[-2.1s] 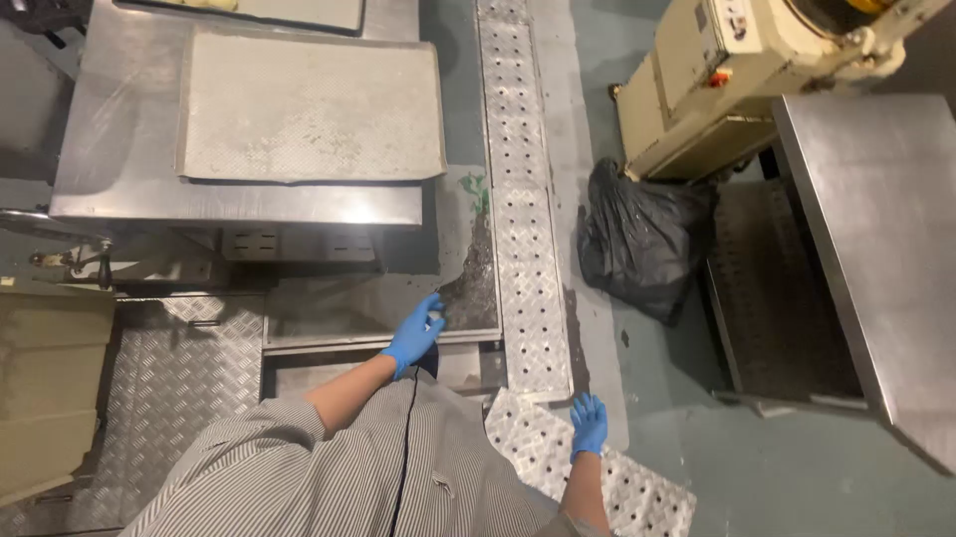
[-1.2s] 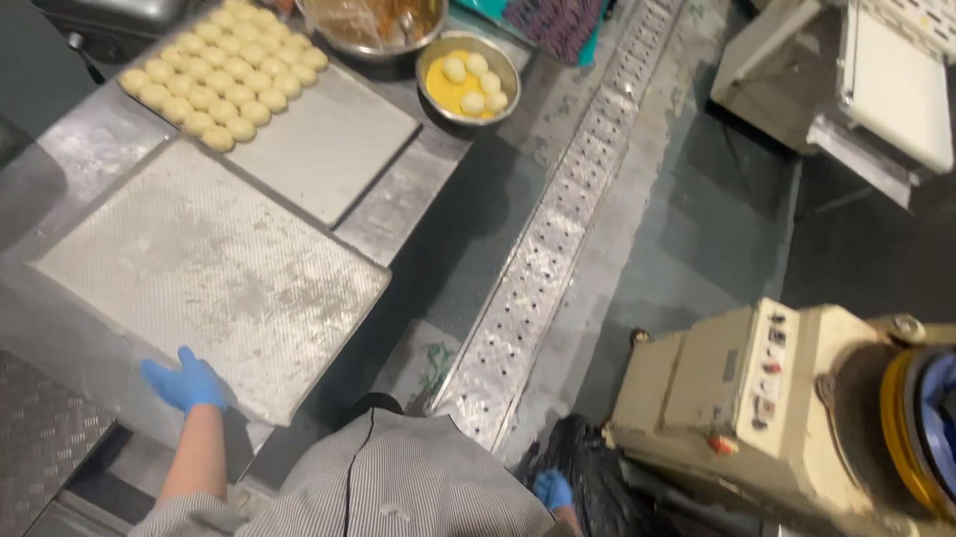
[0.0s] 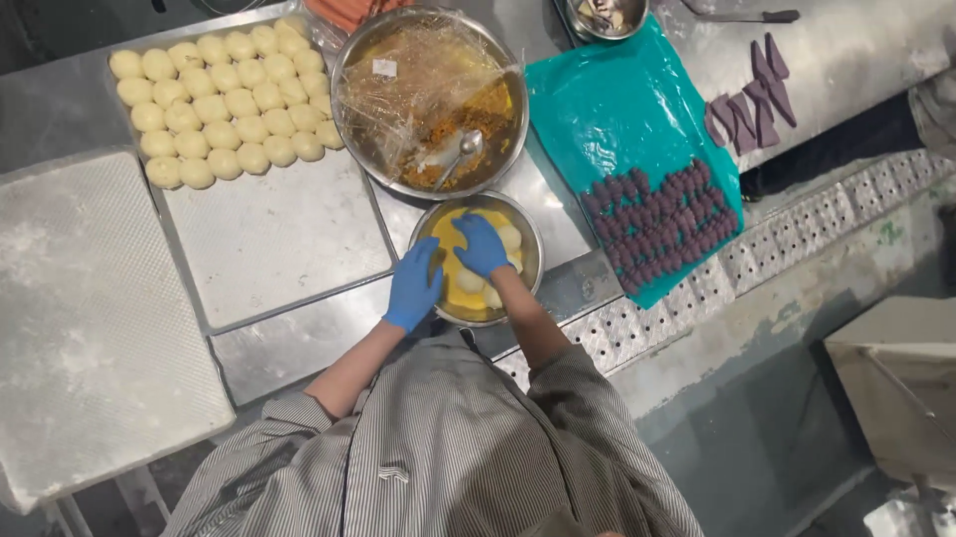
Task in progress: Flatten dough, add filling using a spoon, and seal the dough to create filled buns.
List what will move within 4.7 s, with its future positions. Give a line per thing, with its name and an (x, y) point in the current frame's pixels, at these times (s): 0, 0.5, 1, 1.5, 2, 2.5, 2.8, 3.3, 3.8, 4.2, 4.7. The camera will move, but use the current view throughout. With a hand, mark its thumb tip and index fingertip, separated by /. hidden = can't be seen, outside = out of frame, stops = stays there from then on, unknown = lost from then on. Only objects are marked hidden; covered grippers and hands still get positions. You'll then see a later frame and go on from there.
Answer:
small steel bowl of yellow coating: (476, 260) (472, 272) (289, 275) (171, 274) (139, 278) stops
oval filled dough bun: (450, 255) (449, 260) (316, 253) (232, 236) (277, 227) (254, 232) (244, 231) (247, 236) (249, 242) (147, 239) (28, 235)
round filled dough bun: (509, 237) (505, 250) (347, 231) (264, 212) hidden hidden hidden (303, 222) (305, 223) (300, 233) (287, 254)
round filled dough bun: (469, 279) (462, 290) (303, 297) (191, 298) (159, 308) stops
round filled dough bun: (494, 295) (490, 308) (356, 295) (296, 273) (322, 280) stops
round filled dough bun: (514, 260) (502, 279) (356, 263) (274, 243) hidden hidden hidden hidden hidden hidden (295, 260)
left hand: (437, 265)/(431, 236) (417, 281)/(411, 287) (256, 290)/(247, 292) (193, 272)/(161, 259) (282, 249)/(266, 241) (250, 243)/(237, 227) (218, 241)/(214, 224) (273, 239)/(274, 214) (257, 244)/(237, 222) (279, 267)/(269, 243) (34, 226)/(6, 235)
right hand: (455, 250)/(454, 220) (522, 273)/(523, 279) (384, 245)/(392, 241) (315, 219)/(306, 186) (299, 251)/(295, 233) (264, 260)/(228, 220) (272, 223)/(242, 196) (298, 241)/(285, 207) (289, 237)/(279, 203) (287, 263)/(271, 217) (273, 280)/(248, 240)

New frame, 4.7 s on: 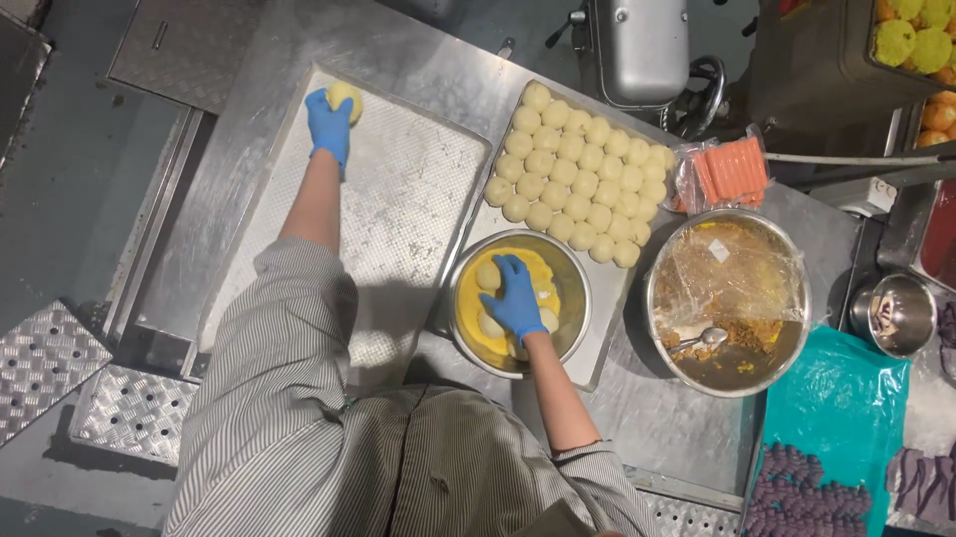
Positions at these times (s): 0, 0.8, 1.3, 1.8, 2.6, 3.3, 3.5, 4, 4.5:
oval filled dough bun: (344, 100) (327, 80) stops
round filled dough bun: (490, 274) (483, 281) (458, 194) (341, 104) (365, 100) stops
round filled dough bun: (491, 321) (491, 321) (491, 321) (485, 319) (510, 258) (512, 264) (516, 267) (481, 277) (484, 278)
round filled dough bun: (514, 328) (514, 328) (514, 328) (514, 328) (514, 328) (514, 328) (514, 328) (514, 328) (509, 307)
round filled dough bun: (547, 319) (547, 319) (547, 319) (547, 319) (538, 305) (542, 298) (543, 296) (546, 291) (551, 277)
left hand: (351, 98)/(328, 86) (456, 232)/(458, 206) (469, 207)/(462, 176) (390, 130)/(367, 86) (488, 309)/(480, 290) (506, 297)/(508, 274) (513, 273)/(526, 266) (483, 265)/(475, 242) (486, 285)/(491, 264)
right hand: (481, 295)/(497, 257) (472, 288)/(479, 268) (513, 319)/(514, 283) (479, 339)/(476, 298) (524, 321)/(546, 295) (515, 293)/(517, 308) (535, 293)/(557, 275) (531, 305)/(554, 275) (505, 312)/(515, 285)

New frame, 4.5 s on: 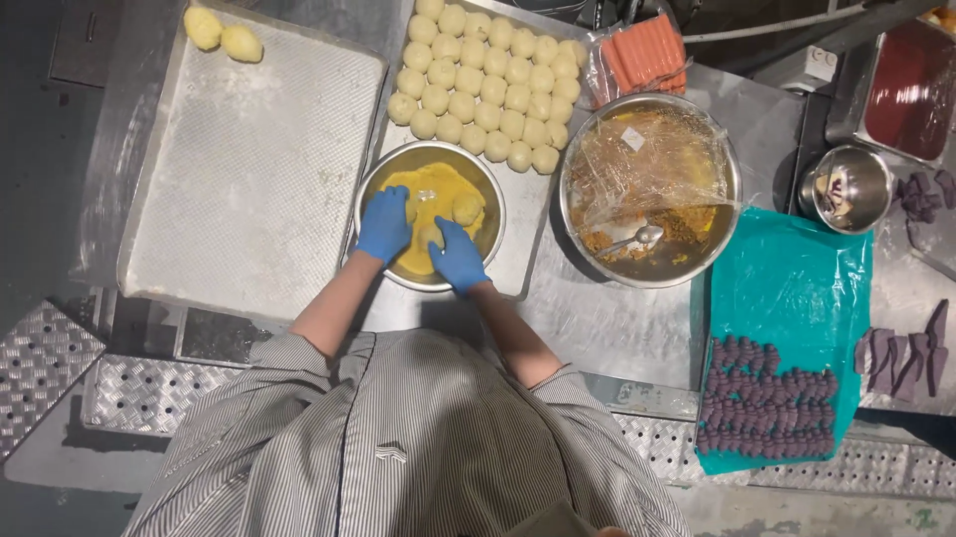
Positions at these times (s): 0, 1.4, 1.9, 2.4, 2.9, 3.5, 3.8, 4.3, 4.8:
round filled dough bun: (242, 43) (256, 42) (211, 3) stops
round filled dough bun: (406, 213) (316, 73) (300, 59) stops
round filled dough bun: (433, 239) (450, 241) (447, 237) (443, 226) (373, 95) (333, 52) stops
round filled dough bun: (468, 207) (468, 207) (468, 207) (468, 207) (462, 210) (461, 202) (459, 186) (420, 157) (440, 197)
left hand: (407, 220)/(408, 197) (267, 52)/(239, 38) (272, 36)/(235, 11) (383, 134)/(388, 98) (382, 104)/(374, 73) (403, 137)/(407, 97) (456, 212)/(466, 165) (426, 180)/(435, 153) (435, 197)/(448, 179)
right hand: (430, 244)/(438, 216) (433, 250)/(462, 224) (432, 248)/(460, 221) (428, 227)/(452, 215) (458, 225)/(477, 199) (468, 208)/(471, 195) (461, 202)/(481, 184) (429, 260)/(436, 239) (455, 228)/(467, 207)

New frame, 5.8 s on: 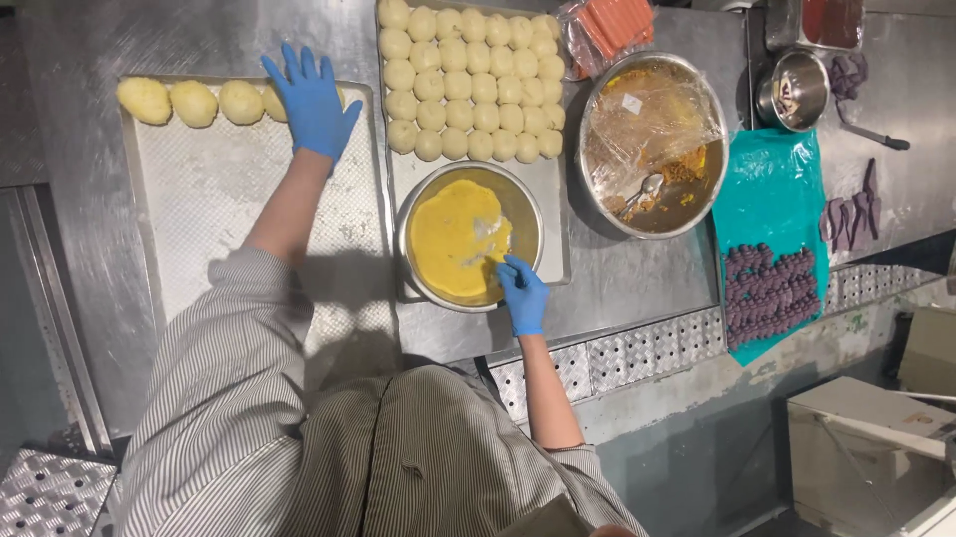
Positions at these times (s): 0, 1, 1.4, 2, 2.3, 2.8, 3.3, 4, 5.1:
small steel bowl of yellow coating: (471, 236) (601, 289) (690, 283) stops
plain pale dough piece: (402, 136) (402, 136) (402, 136) (402, 136) (402, 136) (402, 136) (402, 136) (405, 158) (611, 292)
left hand: (353, 108)/(317, 60) (560, 253)/(563, 249) (703, 274)/(725, 281) (774, 338)/(799, 362) (823, 423)/(834, 412) (561, 286)/(548, 274) (516, 302)/(506, 303) (398, 147)/(392, 149) (601, 293)/(601, 275)
right hand: (503, 272)/(507, 256) (612, 338)/(608, 337) (747, 357)/(754, 348) (778, 386)/(799, 376) (802, 382)/(773, 342) (646, 333)/(622, 323) (598, 299)/(585, 291) (627, 308)/(608, 298) (599, 291)/(604, 276)

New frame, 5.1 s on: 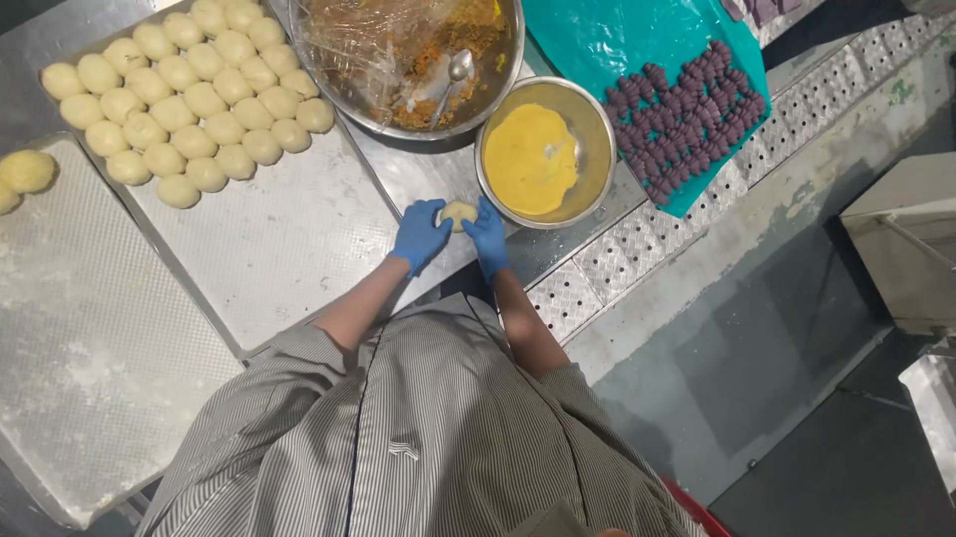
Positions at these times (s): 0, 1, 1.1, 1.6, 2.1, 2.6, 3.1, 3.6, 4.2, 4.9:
plain pale dough piece: (457, 215) (464, 209) (467, 204) (463, 211) (468, 206) (471, 214) (466, 214) (470, 207) (474, 226) (471, 151)
left hand: (449, 221)/(443, 201) (445, 232)/(456, 194) (450, 228)/(455, 191) (447, 231)/(456, 194) (450, 255)/(448, 224) (447, 236)/(449, 195) (445, 258)/(450, 214) (464, 233)/(455, 229) (468, 211)/(462, 211) (440, 123)/(490, 116)
right hand: (465, 216)/(473, 195) (476, 223)/(467, 188) (477, 232)/(466, 192) (470, 243)/(462, 199) (455, 268)/(458, 226) (466, 246)/(478, 211) (465, 238)/(478, 204) (463, 252)/(471, 222) (489, 241)/(496, 220) (497, 210)/(488, 173)

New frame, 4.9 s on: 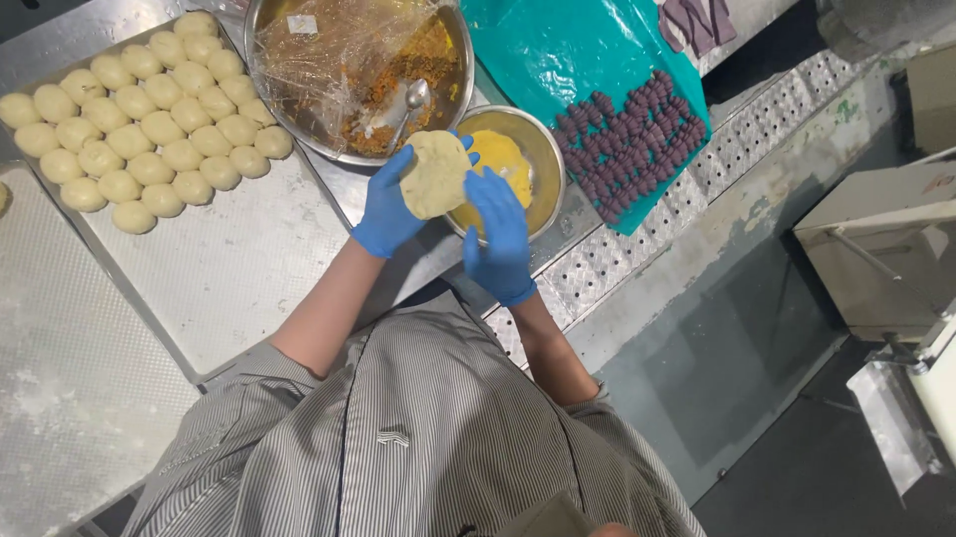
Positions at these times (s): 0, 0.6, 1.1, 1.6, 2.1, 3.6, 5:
plain pale dough piece: (433, 173) (364, 241) (337, 258) (366, 245) (364, 255) (358, 251) (350, 227)
metal spoon: (411, 106) (411, 106) (382, 136) (447, 124) (365, 144) (381, 115) (400, 112)
left hand: (404, 148)/(454, 140) (348, 253)/(362, 217) (334, 284)/(334, 249) (352, 263)/(373, 215) (350, 278)/(369, 228) (346, 274)/(359, 228) (331, 245)/(349, 205)
right hand: (463, 229)/(452, 194) (426, 143)/(429, 130) (399, 132)/(401, 132) (468, 125)/(474, 119) (382, 141)/(370, 137) (398, 102)/(395, 100) (424, 107)/(412, 92)

